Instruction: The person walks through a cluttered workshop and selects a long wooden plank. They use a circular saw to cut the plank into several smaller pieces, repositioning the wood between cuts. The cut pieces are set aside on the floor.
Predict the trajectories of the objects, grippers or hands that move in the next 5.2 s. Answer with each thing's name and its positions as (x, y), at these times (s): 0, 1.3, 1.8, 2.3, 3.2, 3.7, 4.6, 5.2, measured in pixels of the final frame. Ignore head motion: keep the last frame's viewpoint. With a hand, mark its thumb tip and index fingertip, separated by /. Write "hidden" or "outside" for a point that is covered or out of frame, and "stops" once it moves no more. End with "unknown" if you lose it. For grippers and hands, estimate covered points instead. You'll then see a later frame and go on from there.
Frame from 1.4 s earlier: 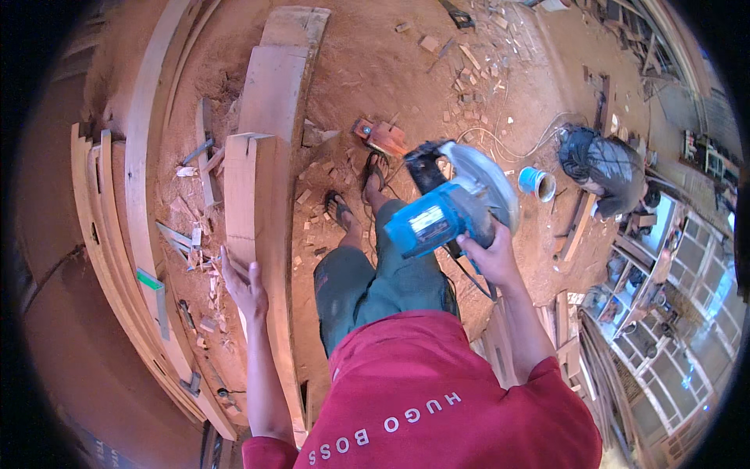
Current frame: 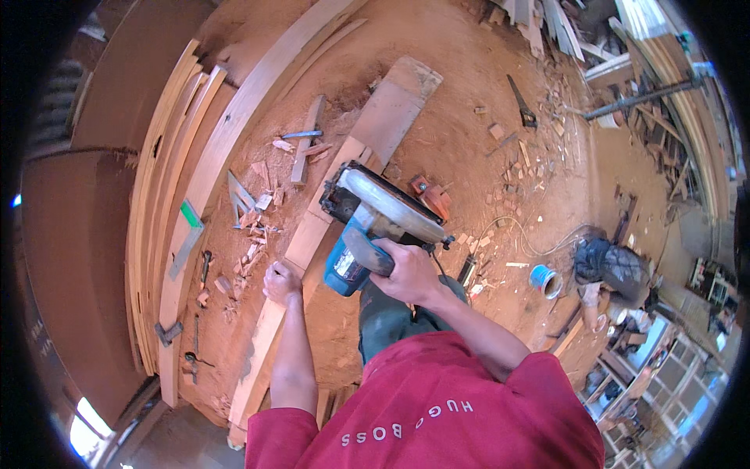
blue and silver circular saw: (373, 225) (352, 213) (339, 203) (323, 192) (352, 214) (364, 246) (345, 229) (328, 220)
long curved wooden plank: (295, 258) (297, 264) (295, 259) (300, 284) (294, 252) (295, 256) (266, 311) (265, 314)
right hand: (372, 275)/(372, 244) (359, 264)/(358, 236) (338, 257)/(338, 226) (315, 247)/(317, 216) (336, 276)/(335, 239) (356, 298)/(358, 269) (321, 283)/(326, 256) (303, 275)/(307, 248)

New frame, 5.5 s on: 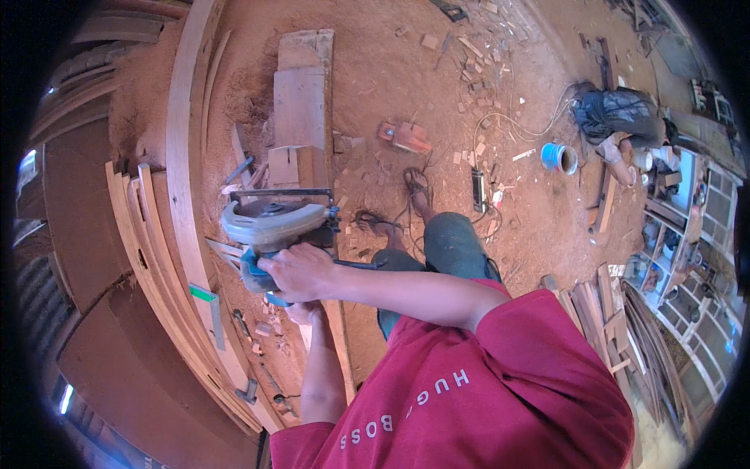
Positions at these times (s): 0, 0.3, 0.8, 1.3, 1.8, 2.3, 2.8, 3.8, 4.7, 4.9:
blue and silver circular saw: (274, 234) (234, 235) (340, 237) (431, 223) (359, 259) (367, 272) (389, 265) (403, 258) (386, 267) (366, 269)
long curved wooden plank: (305, 333) (291, 246) (258, 173) (292, 289) (286, 191) (276, 232) (289, 287) (288, 282) (292, 284) (296, 286)
left hand: (302, 284)/(299, 294) (288, 290)/(290, 294) (291, 289)/(286, 298) (279, 307)/(283, 306) (309, 301)/(312, 291) (321, 311)/(329, 304) (301, 302)/(280, 306) (297, 299)/(271, 281) (303, 297)/(272, 284) (314, 297)/(280, 296)
right hand: (279, 292)/(272, 270) (233, 288)/(230, 272) (347, 300)/(338, 281) (425, 282)/(420, 252) (365, 318)/(354, 294) (378, 328)/(367, 311) (391, 321)/(381, 298) (414, 302)/(404, 275) (402, 315)/(388, 288) (386, 323)/(370, 294)

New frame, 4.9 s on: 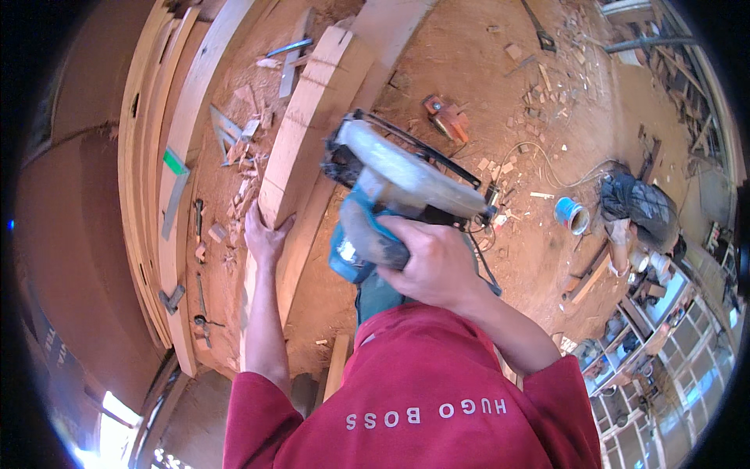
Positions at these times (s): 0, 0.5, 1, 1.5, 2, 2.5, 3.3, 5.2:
blue and silver circular saw: (393, 190) (365, 165) (360, 168) (352, 159) (335, 152) (320, 145) (257, 118) (469, 66)
long curved wooden plank: (279, 197) (319, 83) (315, 86) (316, 84) (314, 84) (311, 85) (291, 175) (309, 97)
left hand: (292, 218)/(256, 200) (279, 219)/(264, 207) (260, 221)/(270, 206) (266, 221)/(267, 213) (273, 222)/(268, 218) (276, 221)/(270, 218) (289, 222)/(269, 214) (289, 137)/(286, 152)
right hand: (384, 267)/(383, 222) (330, 239)/(337, 202) (332, 243)/(335, 202) (327, 231)/(331, 200) (303, 223)/(311, 194) (299, 203)/(296, 188) (223, 183)/(225, 156) (448, 121)/(447, 85)

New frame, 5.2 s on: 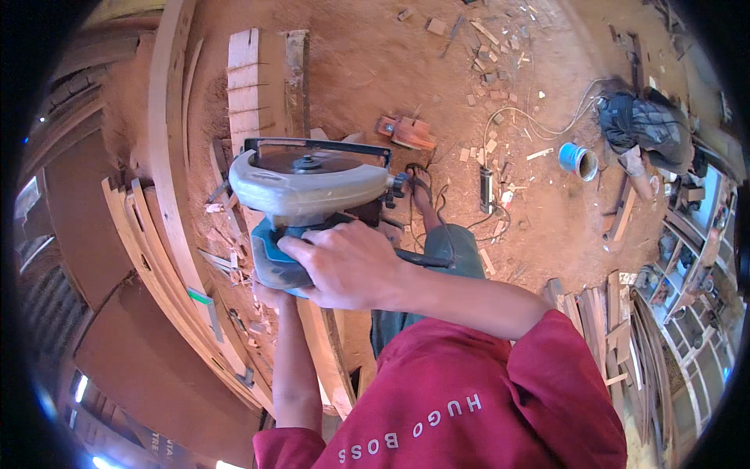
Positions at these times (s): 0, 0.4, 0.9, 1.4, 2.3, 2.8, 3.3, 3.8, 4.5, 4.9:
blue and silver circular saw: (307, 202) (294, 186) (292, 184) (285, 184) (257, 180) (235, 185) (178, 198) (299, 202) (293, 211) (288, 209)
long curved wooden plank: (255, 218) (252, 124) (254, 123) (255, 122) (260, 123) (263, 129) (264, 198) (254, 128) stops
left hand: (258, 264)/(265, 267) (260, 269)/(270, 270) (260, 269)/(270, 269) (259, 268)/(268, 269) (268, 266)/(272, 267) (270, 265)/(265, 266) (270, 263)/(272, 265) (280, 252)/(285, 249) (276, 262)/(282, 258) (273, 264)/(280, 259)
right hand: (304, 288)/(294, 246) (293, 266)/(286, 225) (293, 266)/(286, 227) (283, 264)/(280, 227) (255, 255)/(250, 226) (235, 248)/(230, 229) (178, 262)/(175, 238) (293, 287)/(287, 254) (286, 267)/(289, 256) (282, 271)/(283, 258)

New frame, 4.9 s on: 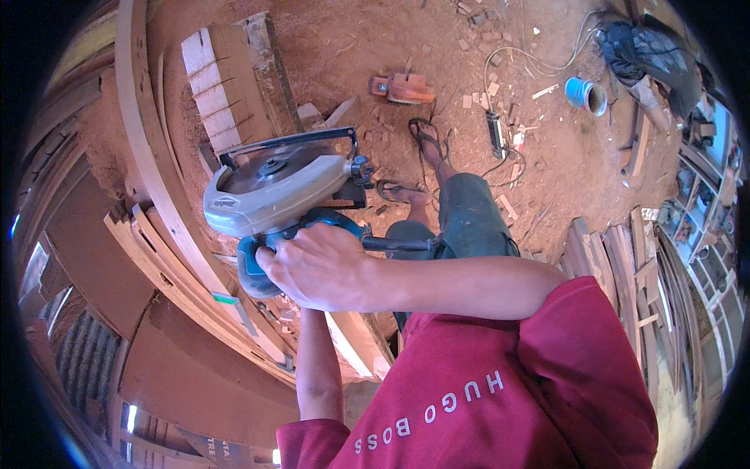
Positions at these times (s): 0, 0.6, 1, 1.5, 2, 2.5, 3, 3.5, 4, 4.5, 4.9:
blue and silver circular saw: (279, 204) (267, 210) (265, 209) (252, 207) (242, 205) (234, 207) (227, 205) (220, 210) (296, 220) (281, 232) (269, 232)
long curved wooden plank: (237, 129) (230, 135) (237, 131) (237, 133) (241, 130) (240, 132) (240, 131) (238, 136) (229, 156) (229, 161) (227, 162)
left hand: (284, 256)/(290, 249) (282, 260)/(290, 253) (283, 260)/(291, 251) (281, 254)/(287, 245) (281, 251)/(287, 242) (282, 249)/(287, 239) (281, 248)/(286, 237) (279, 247)/(282, 236) (266, 265)/(269, 256) (267, 280)/(270, 271) (262, 291)/(267, 282)
right hand: (285, 271)/(284, 257) (266, 277)/(264, 261) (262, 275)/(260, 257) (255, 272)/(251, 252) (247, 268)/(250, 255) (238, 267)/(241, 254) (226, 266)/(227, 250) (220, 265)/(221, 252) (299, 295)/(292, 266) (285, 296)/(277, 274) (273, 297)/(269, 279)

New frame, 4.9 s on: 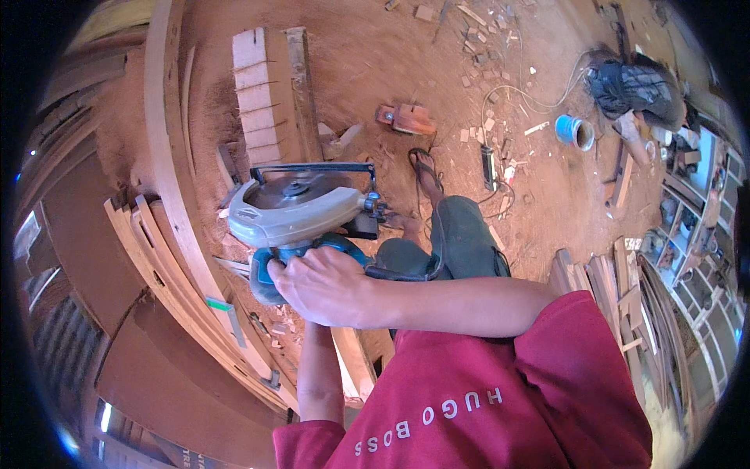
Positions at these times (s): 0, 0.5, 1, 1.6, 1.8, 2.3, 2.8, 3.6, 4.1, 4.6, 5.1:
blue and silver circular saw: (298, 225) (290, 224) (281, 220) (280, 220) (277, 221) (281, 220) (415, 203) (488, 183) (477, 190) (433, 199) (327, 227)
long curved wooden plank: (270, 152) (279, 153) (284, 149) (277, 147) (275, 146) (275, 147) (267, 218) (286, 228) (286, 232) (288, 235) (284, 152)
left hand: (285, 281)/(293, 271) (298, 286)/(303, 267) (298, 292)/(297, 269) (295, 292)/(284, 269) (295, 292)/(281, 269) (295, 290)/(273, 269) (302, 263)/(273, 263) (307, 261)/(280, 252) (307, 261)/(279, 253) (317, 258)/(284, 261) (333, 259)/(329, 274)
right hand: (295, 289)/(291, 271) (275, 285)/(277, 270) (270, 287)/(272, 281) (268, 288)/(273, 283) (265, 286)/(270, 282) (274, 289)/(278, 283) (405, 268)/(395, 245) (478, 240)/(477, 206) (464, 245)/(466, 219) (418, 266)/(419, 239) (325, 293)/(323, 276)

